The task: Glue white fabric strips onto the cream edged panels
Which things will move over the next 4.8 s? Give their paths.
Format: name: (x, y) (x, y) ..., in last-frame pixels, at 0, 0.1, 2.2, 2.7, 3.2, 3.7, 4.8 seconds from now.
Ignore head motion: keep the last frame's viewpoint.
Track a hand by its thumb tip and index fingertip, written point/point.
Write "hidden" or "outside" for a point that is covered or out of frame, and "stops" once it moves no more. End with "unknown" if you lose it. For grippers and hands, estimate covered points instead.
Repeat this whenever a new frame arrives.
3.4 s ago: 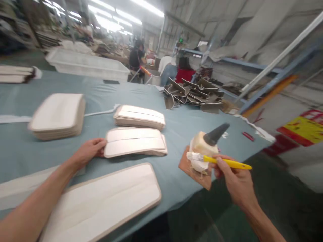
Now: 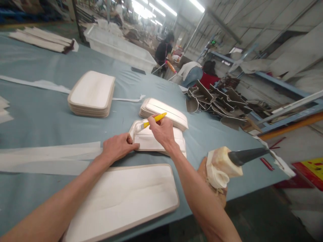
yellow-handled glue brush: (152, 121) (150, 121) (193, 143) (172, 137) stops
cream-edged white panel: (154, 139) (154, 139) hidden hidden (130, 142) (141, 189) (135, 192)
right hand: (151, 117)/(150, 127) (149, 117)/(147, 127) (204, 142)/(199, 146) (182, 137)/(179, 142) (181, 161)/(171, 163) (178, 191)/(177, 180) (172, 196)/(172, 187)

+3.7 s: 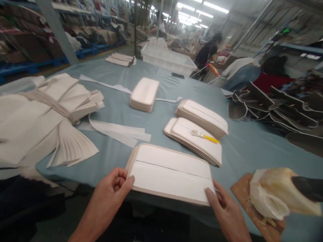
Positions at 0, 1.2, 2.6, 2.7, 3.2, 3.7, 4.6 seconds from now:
white fabric strip: (114, 133) (114, 133) (106, 135) (106, 134) (65, 133) (77, 139) (149, 209)
left hand: (137, 176)/(128, 184) (133, 178)/(133, 172) (85, 126)/(92, 129) (84, 125)/(92, 125) (65, 122)/(65, 123) (84, 143)/(93, 140) unknown
right hand: (207, 187)/(207, 180) (200, 190)/(200, 185) unknown

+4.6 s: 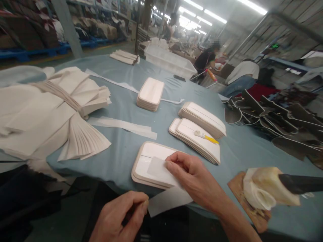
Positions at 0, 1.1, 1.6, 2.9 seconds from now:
white fabric strip: (174, 195) (174, 188) (176, 190) (175, 186)
right hand: (163, 162)/(167, 174) (152, 155)/(159, 163) (152, 154)/(157, 163) (151, 153)/(156, 161)

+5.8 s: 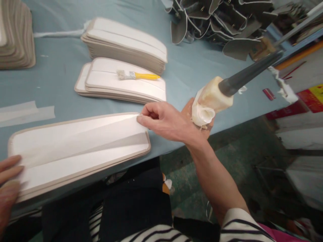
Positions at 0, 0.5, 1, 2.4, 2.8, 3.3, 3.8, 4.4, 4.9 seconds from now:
white fabric strip: (83, 144) (83, 145) (99, 144) (95, 143) stops
right hand: (138, 119)/(145, 125) (142, 126)/(145, 129) (142, 128)/(145, 132) (119, 141)/(116, 140) (120, 140)/(117, 139) (122, 140)/(119, 139) (122, 140)/(118, 138) (87, 148)/(87, 149) (139, 130)/(137, 133)

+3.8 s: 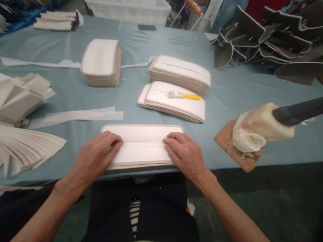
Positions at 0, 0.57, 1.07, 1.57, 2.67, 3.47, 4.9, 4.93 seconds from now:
yellow-handled glue brush: (184, 95) (184, 95) (184, 95) (184, 95) (188, 94) (169, 83) (226, 98) (221, 98)
left hand: (120, 142)/(119, 145) (99, 144)/(102, 143) (100, 145)/(103, 146) (113, 122)/(114, 119) (150, 95)/(144, 96) (147, 98)/(145, 99) stops
right hand: (167, 145)/(164, 142) (145, 144)/(143, 145) (182, 140)/(179, 141) (205, 108)/(206, 105) (192, 96)/(191, 96) (169, 76)/(169, 84) (225, 93)/(221, 99) (222, 93)/(218, 99)

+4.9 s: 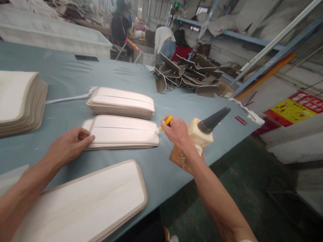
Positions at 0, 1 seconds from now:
yellow-handled glue brush: (164, 125) (119, 115)
right hand: (163, 121)/(162, 125) (121, 106)/(122, 114)

